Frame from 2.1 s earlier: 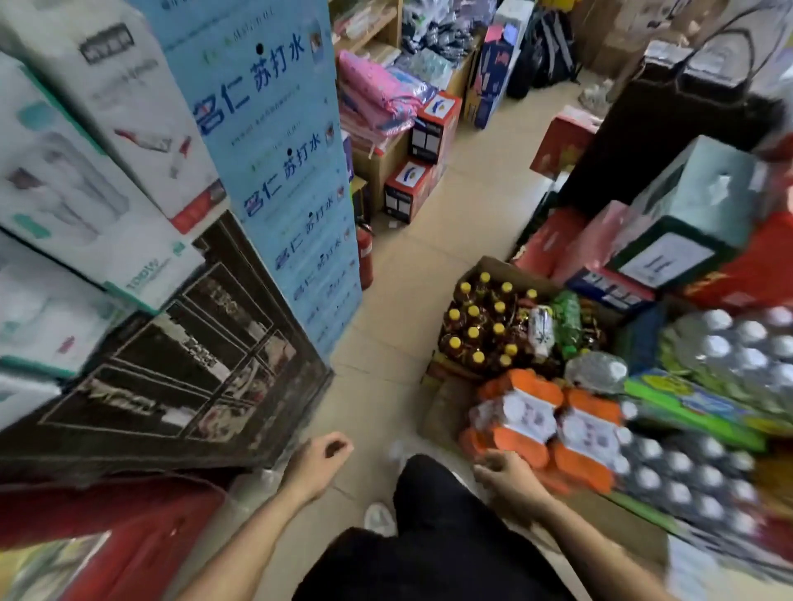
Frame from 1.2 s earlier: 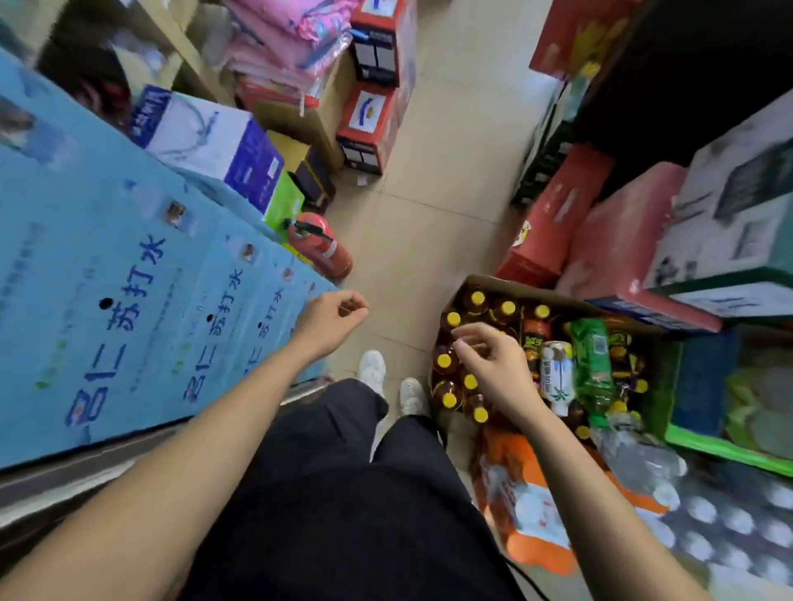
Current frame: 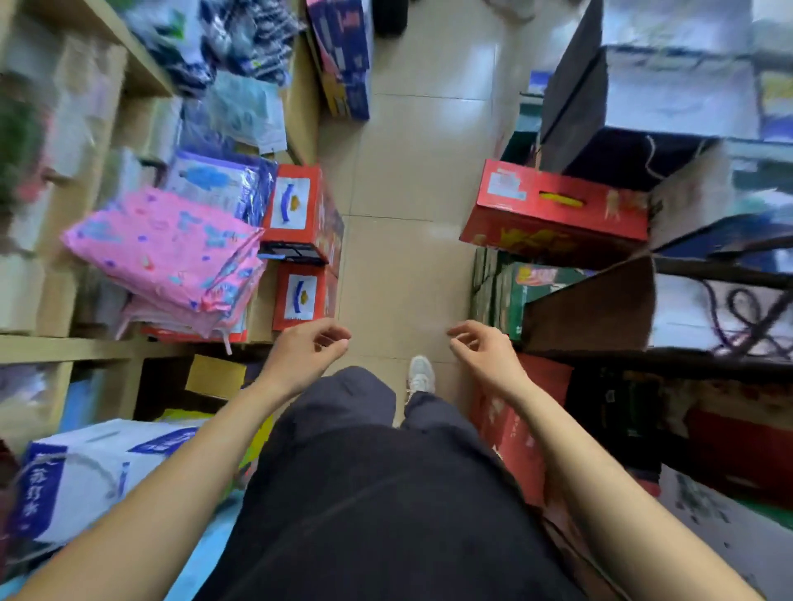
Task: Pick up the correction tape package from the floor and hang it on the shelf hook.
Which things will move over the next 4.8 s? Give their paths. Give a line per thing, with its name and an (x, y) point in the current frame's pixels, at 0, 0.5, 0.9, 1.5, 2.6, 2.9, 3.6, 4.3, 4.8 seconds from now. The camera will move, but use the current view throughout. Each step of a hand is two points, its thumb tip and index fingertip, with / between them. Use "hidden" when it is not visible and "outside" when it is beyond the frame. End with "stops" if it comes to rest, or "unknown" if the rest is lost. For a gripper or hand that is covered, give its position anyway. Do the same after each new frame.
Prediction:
blue correction tape value pack: hidden hidden hidden hidden (272, 18) (277, 17) outside outside outside
blue correction tape value pack: hidden hidden hidden hidden (268, 26) (271, 19) (252, 2) outside outside
left hand: (344, 344)/(349, 340) (303, 171)/(307, 168) outside outside (273, 20)/(259, 37) (270, 16)/(270, 26) outside/(252, 18) outside outside
right hand: (453, 344)/(449, 339) (407, 137)/(404, 138) (432, 33)/(429, 36) outside (265, 9)/(283, 16) (274, 4)/(287, 3) outside outside outside

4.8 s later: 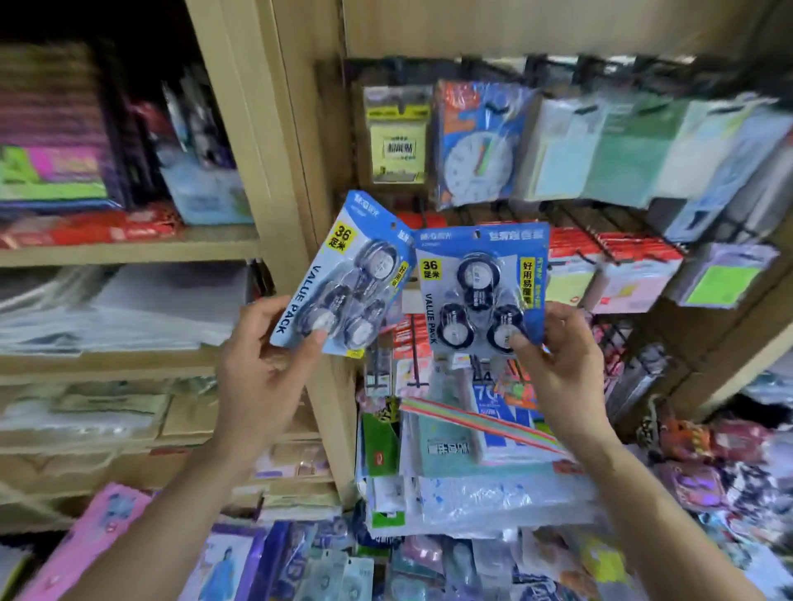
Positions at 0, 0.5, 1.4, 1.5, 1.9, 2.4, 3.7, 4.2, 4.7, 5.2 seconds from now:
blue correction tape value pack: (481, 291) (487, 85) outside outside outside outside hidden hidden hidden outside
blue correction tape value pack: (344, 278) (304, 114) outside outside outside outside outside outside outside outside
left hand: (319, 332)/(298, 304) (243, 117)/(212, 71) outside outside outside outside outside outside outside outside
right hand: (512, 337)/(530, 321) (526, 142)/(552, 104) outside outside outside outside outside outside outside outside

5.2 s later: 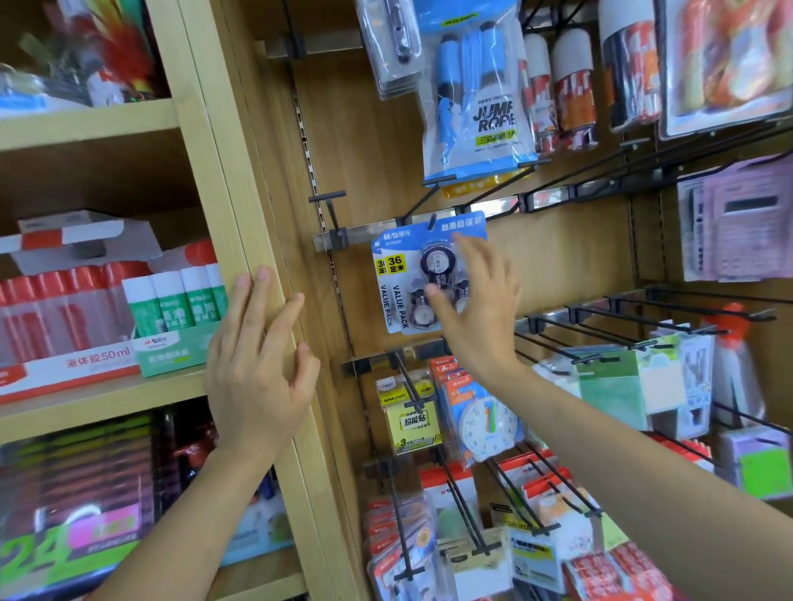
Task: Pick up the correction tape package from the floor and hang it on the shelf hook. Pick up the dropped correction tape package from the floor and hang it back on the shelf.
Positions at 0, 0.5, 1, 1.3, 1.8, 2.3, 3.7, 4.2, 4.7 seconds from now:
blue correction tape value pack: (440, 273) (411, 275) (414, 286) stops
left hand: (297, 339)/(294, 298) (297, 340)/(293, 298) (335, 411)/(329, 365) outside outside outside unknown
right hand: (431, 285)/(456, 238) (383, 305)/(395, 264) (443, 383)/(432, 354) outside outside outside unknown

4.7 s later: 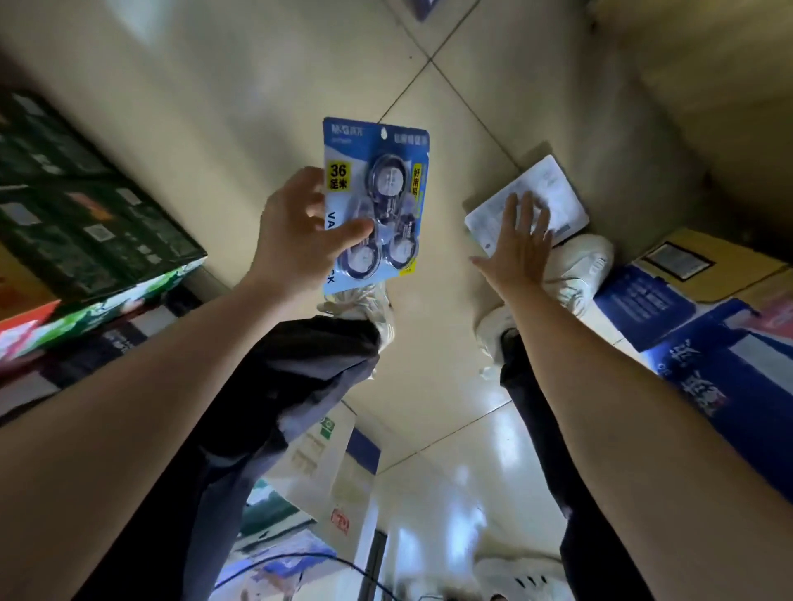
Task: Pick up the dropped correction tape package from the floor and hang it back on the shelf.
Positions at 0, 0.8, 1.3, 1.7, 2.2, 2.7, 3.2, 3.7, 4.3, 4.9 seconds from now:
blue correction tape value pack: (374, 204) (398, 260) hidden hidden hidden hidden hidden hidden hidden hidden
blue correction tape value pack: (527, 208) (536, 258) hidden hidden hidden hidden hidden hidden hidden hidden
left hand: (367, 226)/(349, 202) (385, 295)/(358, 255) unknown
right hand: (470, 260)/(516, 201) (577, 261)/(578, 251) unknown

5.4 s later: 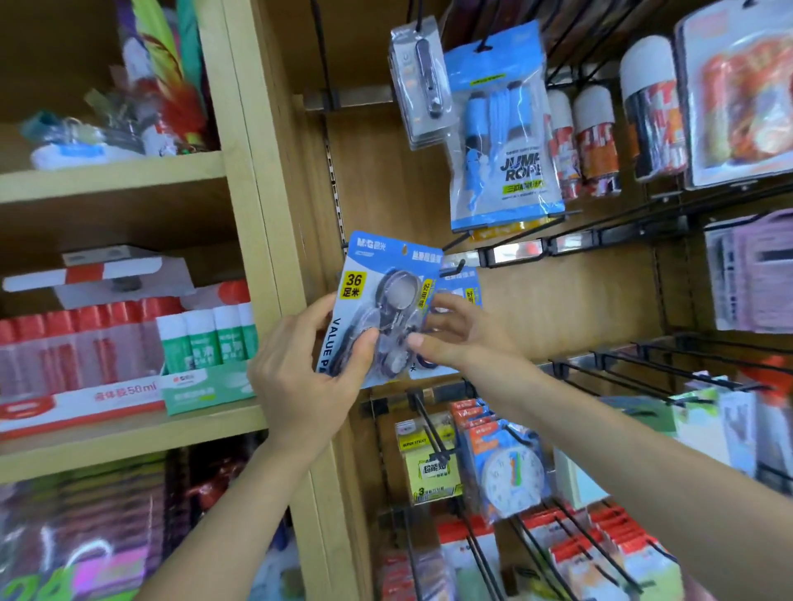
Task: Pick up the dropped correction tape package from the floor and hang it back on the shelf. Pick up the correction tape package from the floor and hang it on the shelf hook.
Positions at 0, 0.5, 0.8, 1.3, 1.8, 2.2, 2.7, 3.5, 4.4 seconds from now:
blue correction tape value pack: (382, 310) (452, 316) (455, 333) (463, 311) (463, 324) (444, 319) (441, 317) (428, 386) hidden
left hand: (369, 322)/(338, 299) (344, 359)/(339, 328) (341, 365)/(338, 337) (337, 364)/(334, 338) (336, 365)/(334, 338) (330, 409)/(331, 361) (329, 411)/(331, 366) outside unknown
right hand: (411, 342)/(420, 305) (474, 326)/(477, 288) (476, 338)/(479, 313) (480, 320)/(483, 302) (492, 326)/(511, 291) (427, 380)/(431, 322) (422, 376)/(416, 324) outside unknown

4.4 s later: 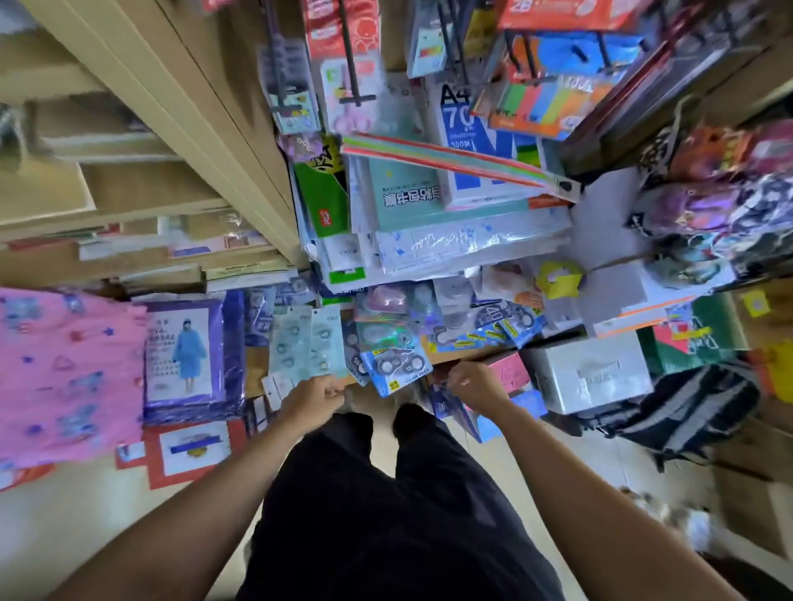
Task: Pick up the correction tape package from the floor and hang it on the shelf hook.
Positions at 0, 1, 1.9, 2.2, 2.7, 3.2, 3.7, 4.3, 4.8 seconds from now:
blue correction tape value pack: (396, 363) (403, 365) (377, 379) (355, 388) (328, 402) (316, 380) (250, 303) hidden hidden
green holographic single correction tape pack: (424, 304) (424, 304) (424, 304) (424, 304) (421, 307) (403, 343) (399, 305) outside hidden
left hand: (344, 399)/(346, 393) (393, 388)/(391, 386) (371, 391)/(364, 386) (359, 402)/(350, 400) (334, 416)/(323, 413) (323, 398)/(311, 396) (241, 338)/(219, 323) unknown
right hand: (453, 387)/(451, 385) (427, 375)/(432, 365) (391, 384)/(392, 378) (383, 376)/(386, 373) (415, 341)/(416, 338) (429, 356)/(432, 361) (429, 285)/(429, 296) unknown

